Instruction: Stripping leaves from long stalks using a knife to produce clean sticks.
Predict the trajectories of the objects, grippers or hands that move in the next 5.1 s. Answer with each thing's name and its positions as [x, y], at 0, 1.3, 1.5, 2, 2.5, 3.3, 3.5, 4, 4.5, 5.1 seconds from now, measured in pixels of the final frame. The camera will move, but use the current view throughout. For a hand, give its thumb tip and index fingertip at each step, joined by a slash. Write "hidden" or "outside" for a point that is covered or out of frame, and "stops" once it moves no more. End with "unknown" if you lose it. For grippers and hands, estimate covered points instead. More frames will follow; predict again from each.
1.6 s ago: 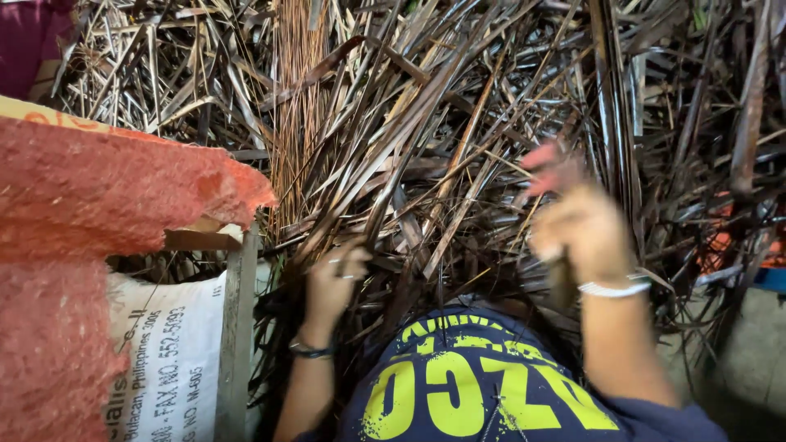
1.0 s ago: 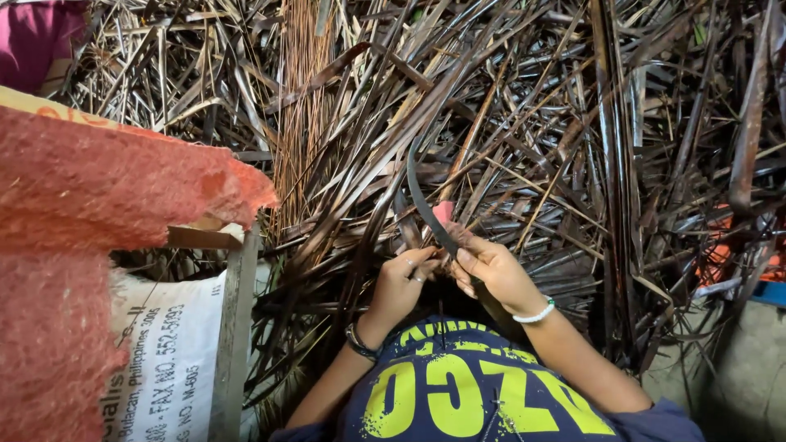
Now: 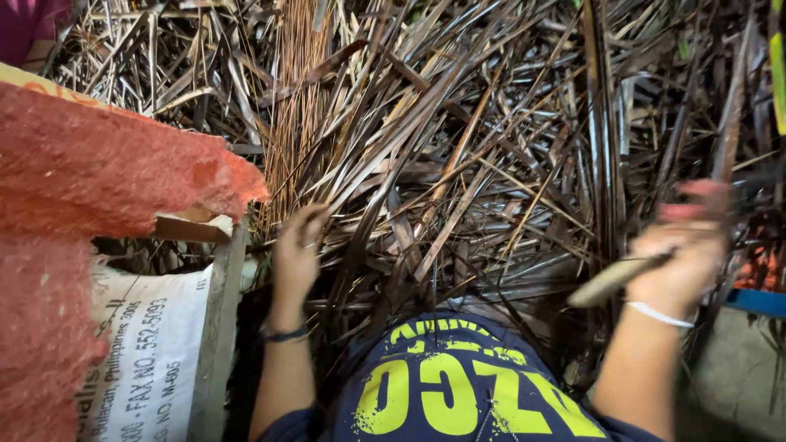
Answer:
curved knife with wooden handle: [682, 249] [593, 234] [609, 231] [532, 220] [509, 163] [489, 185] [474, 199] [567, 133] [467, 216] [529, 171]
thin tan stick: [381, 147] [482, 226] [479, 234] [536, 217] [495, 188] [467, 204] [474, 211] [483, 185] [475, 207] [476, 203]
left hand: [316, 222]/[322, 208] [544, 227]/[554, 194] [530, 233]/[545, 219] [500, 236]/[504, 239] [461, 227]/[469, 241] [439, 236]/[450, 239] [445, 240]/[455, 243] [430, 247]/[440, 254] [441, 250]/[450, 246] [437, 250]/[447, 252]
right hand: [689, 225]/[695, 197] [603, 233]/[596, 225] [621, 233]/[609, 231] [536, 227]/[525, 196] [520, 172]/[507, 169] [508, 196]/[490, 168] [487, 205]/[466, 186] [562, 133]/[557, 121] [479, 220]/[459, 205] [533, 165]/[518, 162]

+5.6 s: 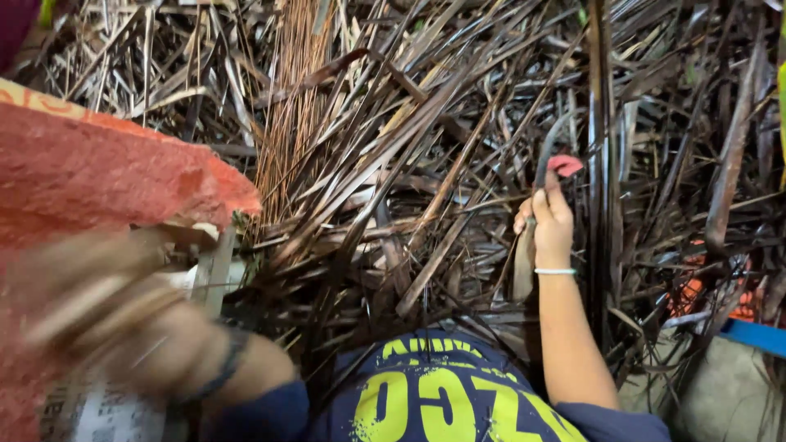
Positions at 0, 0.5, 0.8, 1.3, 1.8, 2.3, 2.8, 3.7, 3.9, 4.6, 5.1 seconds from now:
curved knife with wooden handle: [539, 190] [530, 194] [531, 192] [530, 188] [532, 190] [549, 172] [488, 122] [480, 125] stops
thin tan stick: [104, 309] [137, 208] hidden hidden hidden hidden hidden hidden hidden hidden hidden
long brown palm leaf stalk: hidden hidden hidden hidden hidden hidden hidden hidden [612, 138] [703, 158] [635, 151]
long dark brown palm leaf: hidden hidden hidden hidden hidden hidden hidden hidden [591, 144] [673, 180] [594, 180]
left hand: [118, 262]/[91, 236] [153, 185]/[174, 157] [210, 68]/[228, 44] [236, 43]/[255, 34] [279, 118]/[285, 88] [518, 261]/[512, 206] [478, 184]/[471, 172] [478, 185]/[469, 172] [473, 183]/[466, 171] stops
right hand: [536, 192]/[546, 169] [530, 194]/[539, 169] [530, 191]/[536, 168] [531, 189]/[534, 166] [532, 189]/[538, 168] [572, 162]/[545, 144] [331, 310]/[326, 274] [517, 211]/[525, 194] [579, 243]/[631, 212] [657, 240]/[698, 220] [659, 243]/[670, 230]

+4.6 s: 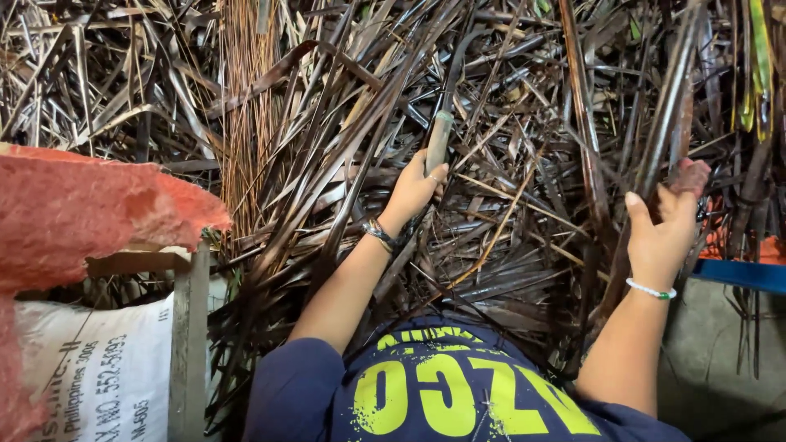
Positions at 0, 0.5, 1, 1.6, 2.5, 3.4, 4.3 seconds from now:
curved knife with wooden handle: [446, 108] [446, 106] [453, 107] [488, 182] [431, 199] [423, 220] [429, 212]
long brown palm leaf stalk: [663, 110] [599, 112] [575, 40] [413, 104] [496, 91] [551, 113] [547, 118]
long dark brown palm leaf: [639, 135] [554, 143] stops
left hand: [446, 164]/[441, 156] [446, 166]/[441, 156] [468, 201]/[466, 165] [463, 260]/[459, 225] [423, 221]/[424, 198] [416, 215]/[426, 212] [432, 238]/[432, 215]
right hand: [630, 196]/[667, 172] [633, 198]/[641, 185] [592, 153]/[576, 123] [441, 202]/[450, 149] [447, 224]/[431, 192] [435, 226]/[411, 213] [451, 235]/[429, 214]

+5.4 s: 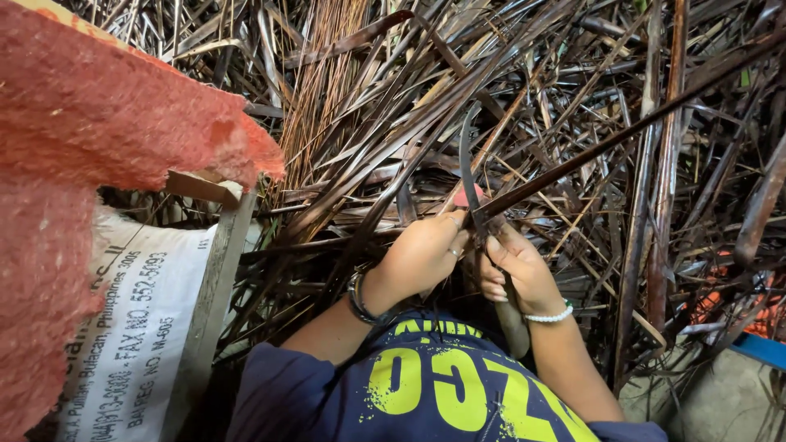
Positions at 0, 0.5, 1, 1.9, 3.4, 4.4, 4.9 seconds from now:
curved knife with wooden handle: [476, 217] [473, 233] [479, 219] [545, 194] [768, 285] [502, 216] [501, 218]
long brown palm leaf stalk: [614, 139] [571, 122] [629, 165] [627, 141] [507, 215] [599, 205] [623, 195]
left hand: [471, 235]/[458, 239] [473, 234]/[464, 255] [460, 229]/[472, 218] [427, 238]/[439, 226] [237, 220]/[250, 212] [489, 214]/[491, 223] [484, 220]/[489, 224]
right hand: [491, 241]/[479, 212] [491, 255]/[478, 222] [491, 240]/[484, 207] [548, 206]/[532, 199] outside [511, 246]/[501, 208] [513, 242]/[499, 211]

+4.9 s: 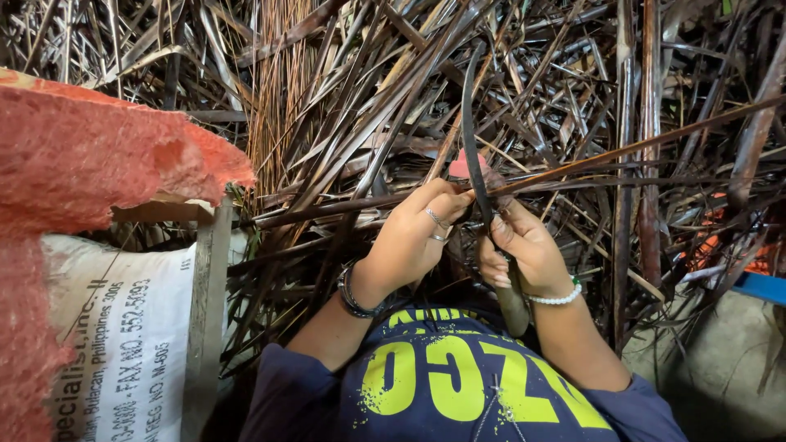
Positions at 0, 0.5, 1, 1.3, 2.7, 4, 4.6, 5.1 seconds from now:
curved knife with wooden handle: [480, 196] [468, 200] [537, 174] [551, 164] [670, 158] [587, 176] [487, 181] [483, 186]
long brown palm leaf stalk: [602, 157] [601, 152] [576, 147] [567, 148] [528, 184] [526, 163] [574, 140] [583, 142]
left hand: [460, 204]/[466, 206] [450, 209]/[452, 206] [382, 227]/[388, 225] [343, 251]/[344, 235] [223, 275]/[230, 260] [416, 181]/[413, 165] [471, 193]/[474, 193] [462, 196]/[461, 209]
right hand: [495, 220]/[476, 189] [485, 223]/[466, 198] [542, 185]/[526, 184] [557, 174]/[542, 170] [666, 160]/[665, 134] [586, 202]/[568, 176] [495, 205]/[479, 176] [501, 208]/[484, 196]

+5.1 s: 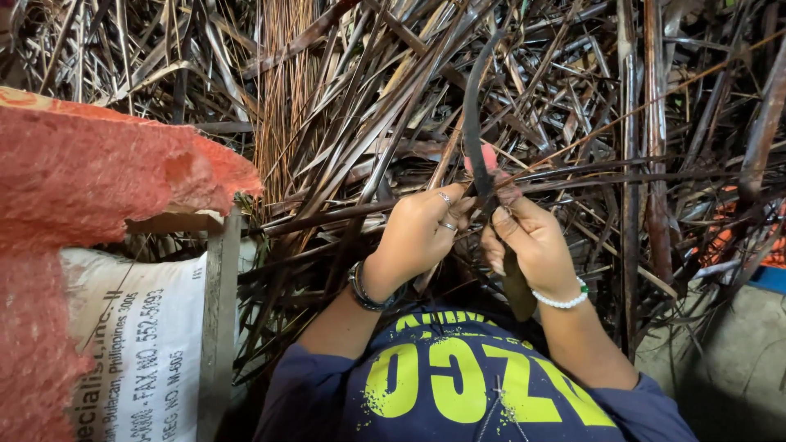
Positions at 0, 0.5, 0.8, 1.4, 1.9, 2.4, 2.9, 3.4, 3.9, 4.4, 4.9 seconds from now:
curved knife with wooden handle: [484, 188] [481, 197] [504, 185] [495, 187] [577, 158] [483, 195] [548, 173] [615, 155] [745, 220] [653, 204] [558, 212]
long brown palm leaf stalk: [583, 141] [576, 147] [580, 148] [582, 152] [555, 169] [534, 177] [519, 183] [519, 180] [487, 208] [361, 70] [495, 153]
left hand: [463, 199]/[463, 211] [455, 206]/[460, 199] [430, 214]/[447, 201] [417, 221]/[429, 210] [349, 241]/[362, 229] [373, 243]/[380, 236] [332, 249]/[342, 243] [286, 258]/[294, 244] [219, 271]/[221, 256] [350, 202]/[347, 187] [554, 206]/[551, 188]
right hand: [503, 209]/[485, 198] [501, 212]/[478, 189] [517, 202]/[502, 176] [511, 202]/[491, 187] [576, 167]/[552, 159] [489, 211]/[469, 187] [557, 178]/[539, 153] [611, 169]/[613, 139] outside/[762, 213] [655, 205]/[634, 182] [547, 236]/[518, 227]

